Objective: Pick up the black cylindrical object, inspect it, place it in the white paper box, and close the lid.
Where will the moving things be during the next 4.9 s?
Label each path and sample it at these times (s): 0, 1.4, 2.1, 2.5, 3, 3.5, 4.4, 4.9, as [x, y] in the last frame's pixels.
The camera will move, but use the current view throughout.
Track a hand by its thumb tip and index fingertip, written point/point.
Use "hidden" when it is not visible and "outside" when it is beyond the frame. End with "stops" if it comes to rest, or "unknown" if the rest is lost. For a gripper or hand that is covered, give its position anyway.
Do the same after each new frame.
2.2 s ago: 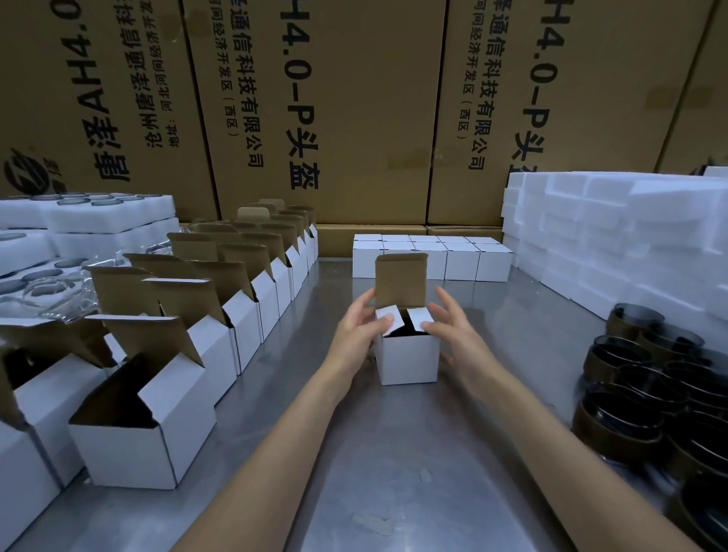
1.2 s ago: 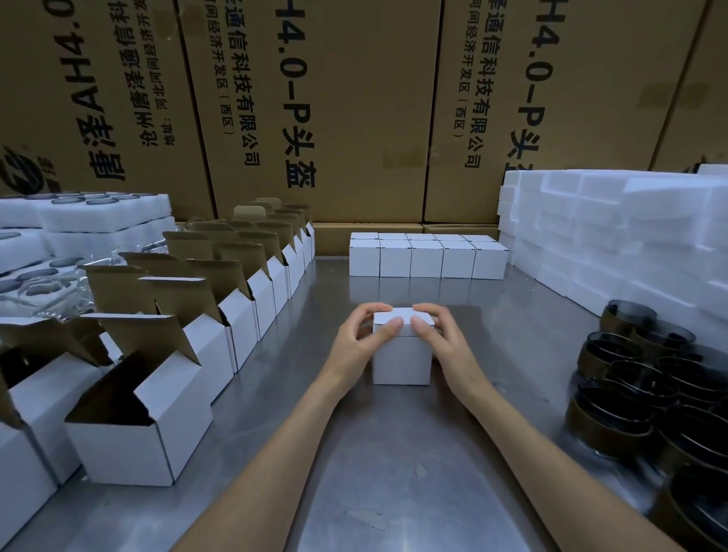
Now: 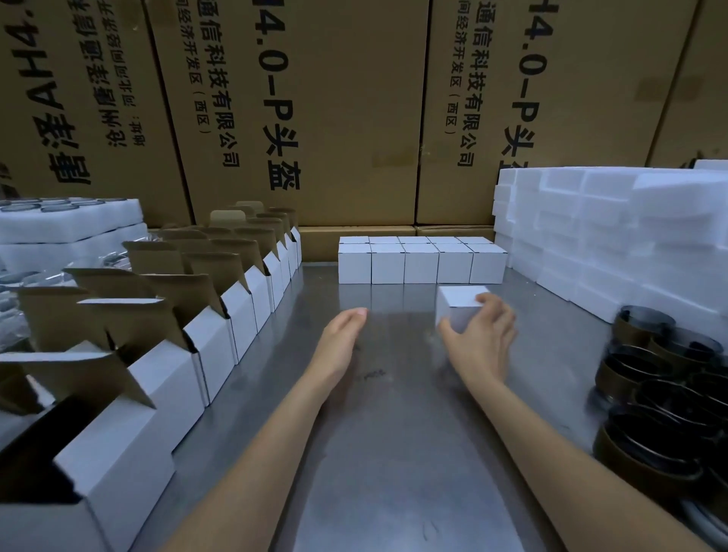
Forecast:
white paper box: [462, 312] [493, 272] [499, 275] stops
black glass cup with brown sleeve: [642, 327] [642, 327] [642, 327] [642, 327] [641, 329] [511, 333] [388, 343] [395, 347]
left hand: [361, 310]/[371, 308] [356, 285]/[345, 266] [370, 337]/[382, 331] [373, 360]/[386, 357] [373, 353]/[386, 353] [374, 352]/[386, 352] [396, 369]/[378, 329] [402, 381]/[387, 331]
right hand: [447, 319]/[479, 300] [481, 271]/[519, 260] [465, 334]/[460, 324] [499, 318]/[492, 316] [618, 334]/[614, 325] [509, 315]/[504, 321] [409, 368]/[412, 328] [396, 386]/[413, 336]

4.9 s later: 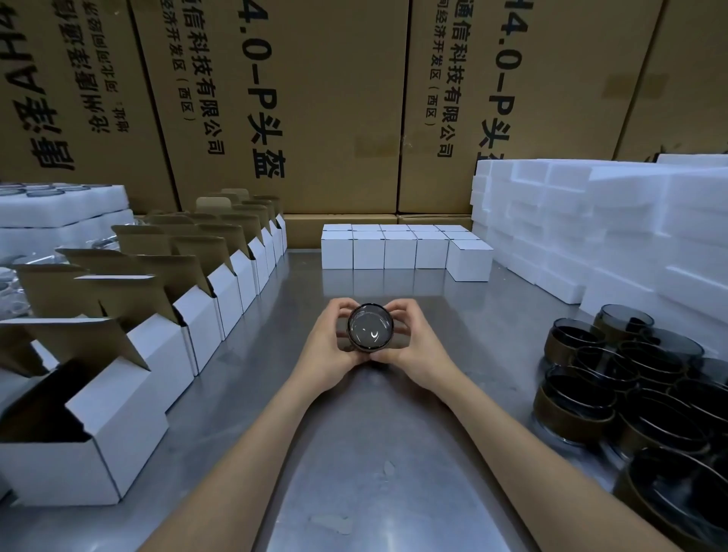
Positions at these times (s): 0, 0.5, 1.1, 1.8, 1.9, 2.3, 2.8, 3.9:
left hand: [374, 353]/[361, 308] [373, 352]/[363, 307] [378, 326]/[364, 315] [366, 321]/[362, 307] [369, 336]/[361, 302] [372, 350]/[352, 289] [366, 348]/[364, 300] [365, 351]/[372, 301]
right hand: [369, 357]/[385, 313] [370, 356]/[385, 312] [383, 312]/[377, 310] [371, 331]/[368, 324] [373, 342]/[371, 313] [374, 351]/[385, 306] [390, 350]/[383, 302] [378, 346]/[386, 297]

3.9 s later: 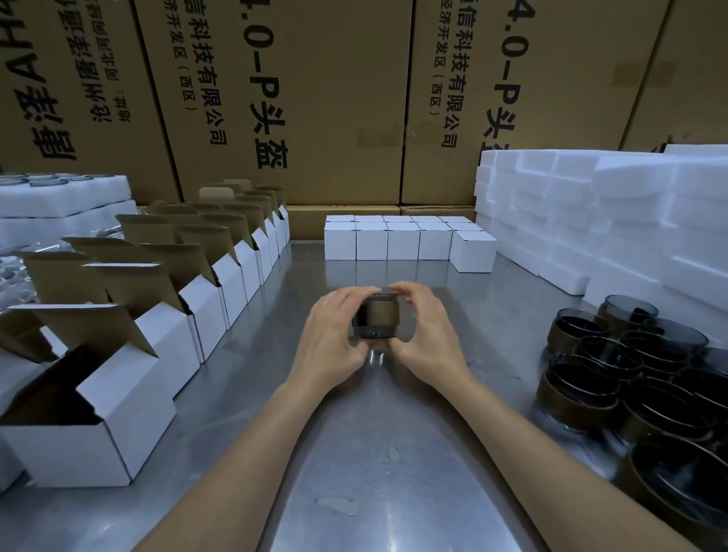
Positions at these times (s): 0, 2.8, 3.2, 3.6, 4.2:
black glass cup with brown sleeve: [377, 315] [383, 357] stops
white paper box: [86, 418] [262, 273] [382, 267] [369, 312] [368, 321]
left hand: [369, 339]/[376, 291] [370, 326]/[373, 318] [381, 312]/[384, 332] [369, 296]/[348, 273] [323, 299]/[349, 283]
right hand: [382, 335]/[390, 286] [271, 282]/[305, 213] [382, 277]/[416, 232] [378, 312]/[389, 266] [409, 297]/[391, 283]

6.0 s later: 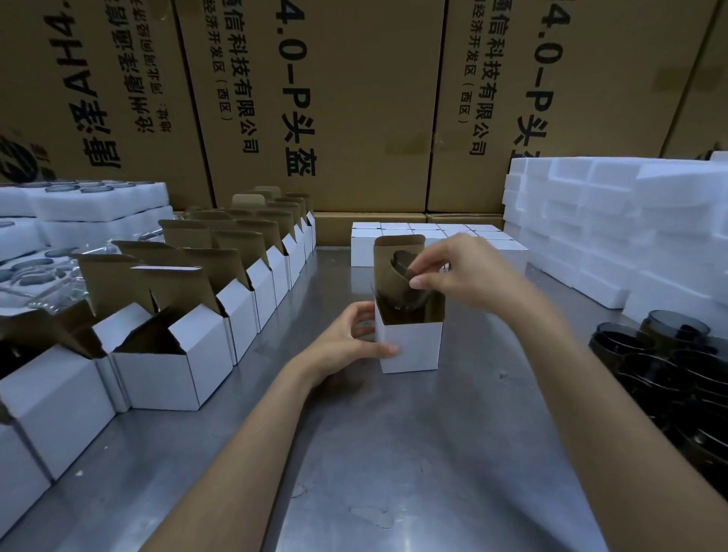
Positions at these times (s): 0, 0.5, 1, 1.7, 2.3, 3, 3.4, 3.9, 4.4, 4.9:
black glass cup with brown sleeve: [407, 282] [400, 313] [405, 317] hidden hidden hidden hidden hidden hidden hidden
white paper box: [408, 336] [407, 338] [408, 339] [404, 338] [403, 340] [397, 331] [448, 284] [459, 261] stops
left hand: [399, 350]/[384, 308] [394, 349]/[383, 308] [384, 307]/[392, 310] [375, 302]/[394, 307] [404, 317]/[396, 304] [361, 274]/[394, 284] [398, 288]/[400, 287] [410, 294]/[412, 286] [410, 290]/[412, 284] [408, 286]/[410, 283]
right hand: [407, 279]/[402, 274] [404, 306]/[395, 310] [437, 274]/[423, 273] [424, 305]/[408, 303] [410, 297]/[409, 303] [371, 332]/[393, 307] [439, 284]/[455, 267] [452, 259]/[463, 246] [456, 256]/[468, 243] [455, 255]/[475, 240]

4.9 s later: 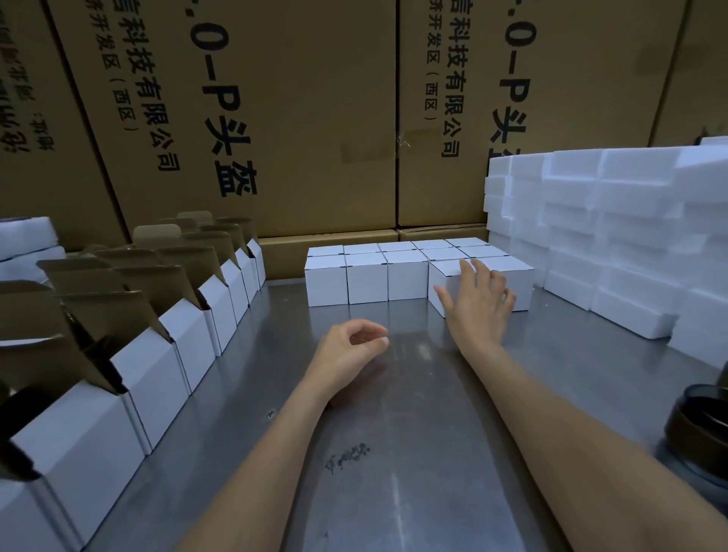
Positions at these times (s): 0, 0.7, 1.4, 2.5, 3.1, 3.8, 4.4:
white paper box: [449, 286] [470, 298] stops
black glass cup with brown sleeve: [700, 428] [700, 428] [700, 428] [428, 442] [402, 469] [408, 471] [411, 459]
left hand: [385, 337]/[387, 332] [396, 422]/[404, 404] [371, 499]/[385, 477] [379, 500]/[358, 414] outside/[399, 442] [405, 533]/[394, 447] [431, 529]/[390, 435]
right hand: [442, 284]/[464, 262] [469, 370]/[473, 363] [592, 416]/[604, 376] [446, 428]/[456, 372] [409, 530]/[393, 411] [408, 548]/[409, 441] [435, 457]/[405, 439]

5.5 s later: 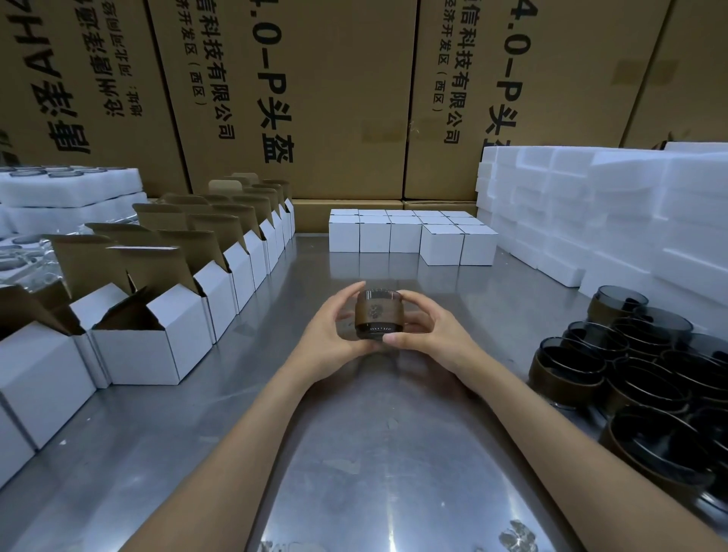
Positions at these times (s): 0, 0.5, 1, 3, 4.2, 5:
black glass cup with brown sleeve: [379, 313] [382, 311] [381, 310] [375, 332] stops
white paper box: [152, 336] [152, 336] [152, 336] [152, 336] [342, 242] [353, 303]
left hand: [385, 345]/[370, 286] [380, 335]/[371, 288] [386, 335]/[371, 284] [342, 293]/[337, 296] [344, 316]/[356, 311] [319, 271]/[323, 282]
right hand: [384, 341]/[389, 296] [387, 335]/[392, 290] [382, 334]/[397, 290] [349, 297]/[338, 273] [348, 254]/[382, 198] [376, 267]/[379, 255]

